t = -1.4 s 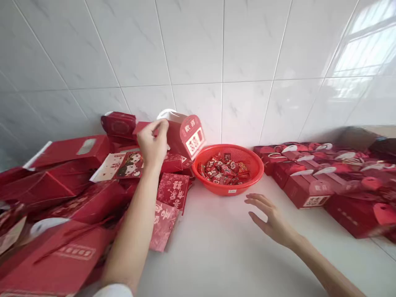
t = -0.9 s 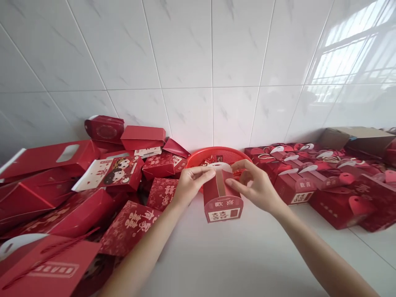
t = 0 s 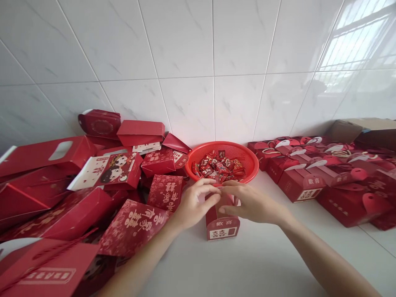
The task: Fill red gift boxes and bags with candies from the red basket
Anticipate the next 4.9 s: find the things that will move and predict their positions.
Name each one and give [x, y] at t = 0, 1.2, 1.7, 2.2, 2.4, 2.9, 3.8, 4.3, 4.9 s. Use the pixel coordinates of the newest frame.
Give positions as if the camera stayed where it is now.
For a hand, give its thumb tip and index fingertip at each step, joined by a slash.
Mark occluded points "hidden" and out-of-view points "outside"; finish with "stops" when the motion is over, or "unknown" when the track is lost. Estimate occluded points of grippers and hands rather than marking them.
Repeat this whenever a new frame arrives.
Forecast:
red and gold snack packet: hidden hidden hidden hidden hidden hidden [232, 153] [220, 151] [204, 155]
left hand: [218, 196]/[222, 196] [208, 189]/[212, 187] [212, 162]/[213, 160] [213, 161]/[212, 153] [214, 160]/[215, 158] [213, 161]/[218, 153] [229, 150]/[228, 153] unknown
right hand: [220, 209]/[222, 206] [232, 164]/[231, 161] [231, 173]/[228, 165] [230, 170]/[225, 163] [229, 170]/[226, 166] [235, 170]/[227, 159] [231, 150]/[231, 148] [226, 151]/[225, 152] [226, 176]/[216, 172]

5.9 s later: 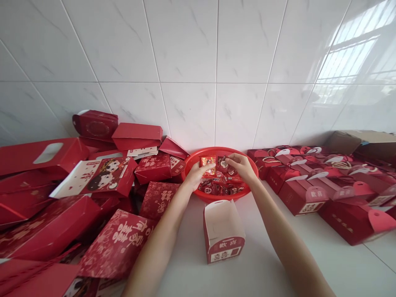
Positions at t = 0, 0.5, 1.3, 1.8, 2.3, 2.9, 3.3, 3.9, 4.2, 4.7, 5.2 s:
red and gold snack packet: [208, 165] [201, 162] [202, 161] [200, 162] [200, 162] [200, 162] [199, 162] [200, 159] [204, 158] [203, 164] [198, 167]
bunch of red and white wrapped candies: [223, 163] [213, 158] [213, 157] [212, 157] [212, 157] [212, 157] [212, 157] [215, 158] [222, 160] [227, 174] [221, 217]
left hand: [217, 165]/[215, 163] [211, 160]/[209, 156] [213, 160]/[209, 157] [211, 159]/[209, 156] [213, 160]/[208, 157] [212, 160]/[209, 156] [212, 160]/[209, 156] [213, 160]/[210, 156] [217, 162]/[216, 155] [216, 171]/[214, 162] [207, 157]/[206, 159]
right hand: [224, 158]/[227, 162] [223, 162]/[221, 164] [219, 181]/[216, 177] [223, 175]/[223, 175] [219, 180]/[222, 178] [220, 180]/[216, 178] [218, 172]/[216, 171] [219, 164]/[220, 157] [225, 166]/[222, 159] [228, 171]/[226, 170] [216, 206]/[219, 203]

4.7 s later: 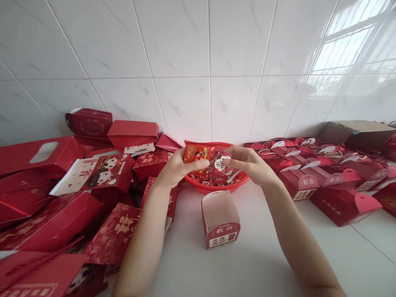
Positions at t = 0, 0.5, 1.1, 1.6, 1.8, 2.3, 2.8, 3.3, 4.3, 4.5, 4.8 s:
small red gift box with arched ends: [220, 220] [220, 220] [220, 220] [220, 220] [220, 220] [217, 228] [218, 227] [220, 227] [219, 229] stops
red and gold snack packet: [197, 156] [192, 158] [197, 164] [223, 185] [221, 196] [213, 218] [214, 221] [214, 221] hidden hidden hidden
bunch of red and white wrapped candies: [220, 165] [217, 206] [217, 222] [217, 222] [217, 222] hidden hidden hidden hidden hidden hidden
left hand: [210, 162]/[209, 155] [201, 150]/[201, 152] [205, 152]/[207, 155] [221, 173]/[213, 180] [215, 200]/[206, 202] [198, 214]/[206, 210] [200, 216]/[208, 204] [214, 221]/[209, 208] [211, 221]/[211, 211] [209, 218]/[209, 217] [210, 225]/[206, 221]
right hand: [222, 163]/[221, 162] [213, 196]/[215, 193] [218, 186]/[219, 190] [228, 167]/[234, 169] [227, 181]/[230, 183] [224, 202]/[221, 209] [231, 210]/[230, 206] [231, 213]/[231, 212] [225, 236]/[220, 220] [227, 224]/[229, 216] [226, 221]/[232, 211]

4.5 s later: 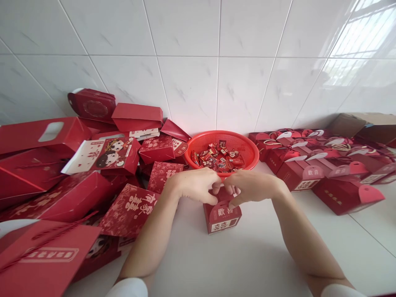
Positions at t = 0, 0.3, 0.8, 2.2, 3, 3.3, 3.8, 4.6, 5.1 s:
small red gift box with arched ends: [222, 212] [221, 213] [221, 213] outside hidden hidden hidden hidden hidden
red floral gift bag with gold characters: [129, 210] [129, 210] [129, 210] [129, 210] [129, 210] [129, 210] [129, 210] [167, 191] [195, 195]
left hand: [213, 201]/[213, 200] [214, 207]/[210, 203] [220, 213]/[214, 196] [233, 181]/[230, 175] [231, 188]/[232, 180] [219, 170]/[220, 164] [125, 134]/[105, 127] [158, 133]/[156, 124] [215, 172]/[217, 166]
right hand: [230, 207]/[232, 200] [229, 205]/[235, 196] [222, 214]/[220, 201] outside [343, 152]/[347, 147] [256, 170]/[252, 169] [176, 193]/[174, 189] [178, 180]/[174, 184] [186, 202]/[184, 203]

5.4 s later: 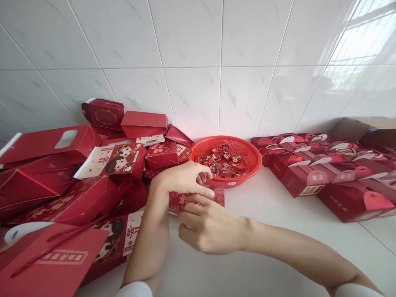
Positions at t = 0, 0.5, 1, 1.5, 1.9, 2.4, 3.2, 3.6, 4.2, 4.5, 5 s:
red floral gift bag with gold characters: [195, 202] [207, 206] [216, 201] stops
handful of dark red wrapped candies: hidden hidden hidden hidden hidden hidden [227, 156] [227, 156] [239, 149] stops
left hand: [212, 195]/[210, 184] [213, 181]/[219, 178] [224, 178]/[227, 176] [219, 170]/[219, 168] [218, 181]/[226, 177] [223, 182]/[234, 176] [224, 164]/[228, 153] [226, 164]/[225, 160] [218, 185]/[222, 185] [220, 180]/[225, 179] [222, 159]/[223, 158]
right hand: [183, 228]/[192, 235] [208, 197]/[211, 198] [229, 161]/[226, 165] [231, 179]/[219, 171] [231, 161]/[228, 158] [232, 151]/[231, 152] [228, 154]/[230, 158] [230, 156]/[232, 156] [236, 148]/[242, 151] stops

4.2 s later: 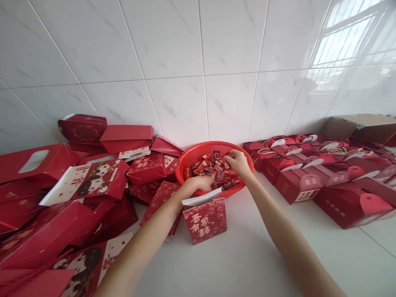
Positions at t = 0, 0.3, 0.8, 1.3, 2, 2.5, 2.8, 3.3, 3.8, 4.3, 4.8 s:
left hand: [210, 198]/[214, 197] [211, 191]/[217, 191] [213, 169]/[215, 167] [208, 164]/[206, 163] [221, 155]/[216, 158] [217, 183]/[219, 179] [216, 187]/[219, 177] [224, 181]/[227, 180] [217, 186]/[221, 178] [220, 164]/[213, 164] [222, 153]/[210, 160]
right hand: [225, 157]/[232, 160] [226, 155]/[232, 158] [226, 154]/[231, 157] [226, 153]/[231, 157] [223, 151]/[226, 154] [229, 148]/[232, 151] [229, 149]/[231, 152] [229, 153]/[233, 153] [228, 152]/[233, 153] [228, 153]/[231, 153] [224, 155]/[228, 156]

